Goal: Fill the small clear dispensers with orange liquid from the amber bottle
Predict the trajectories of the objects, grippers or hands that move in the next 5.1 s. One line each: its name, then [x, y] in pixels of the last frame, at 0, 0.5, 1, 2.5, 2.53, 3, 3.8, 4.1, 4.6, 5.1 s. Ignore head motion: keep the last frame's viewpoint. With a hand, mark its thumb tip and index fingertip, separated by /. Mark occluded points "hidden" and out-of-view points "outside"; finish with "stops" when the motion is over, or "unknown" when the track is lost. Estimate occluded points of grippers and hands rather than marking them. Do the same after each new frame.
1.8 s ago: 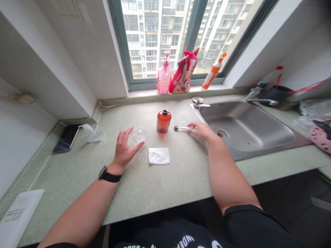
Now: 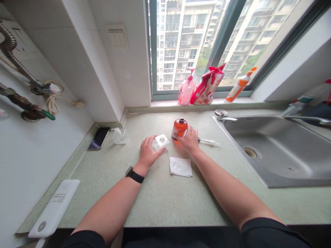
clear square dispenser bottle: [160, 143] [161, 144] [163, 143] [167, 146] stops
amber bottle: [179, 130] [182, 131] [186, 132] [183, 134] stops
left hand: [164, 148]/[157, 137] [163, 152]/[154, 138] [164, 152]/[158, 139] [171, 156]/[163, 141] stops
right hand: [174, 134]/[183, 125] [176, 135]/[184, 126] [181, 138]/[189, 126] [187, 140]/[183, 128] stops

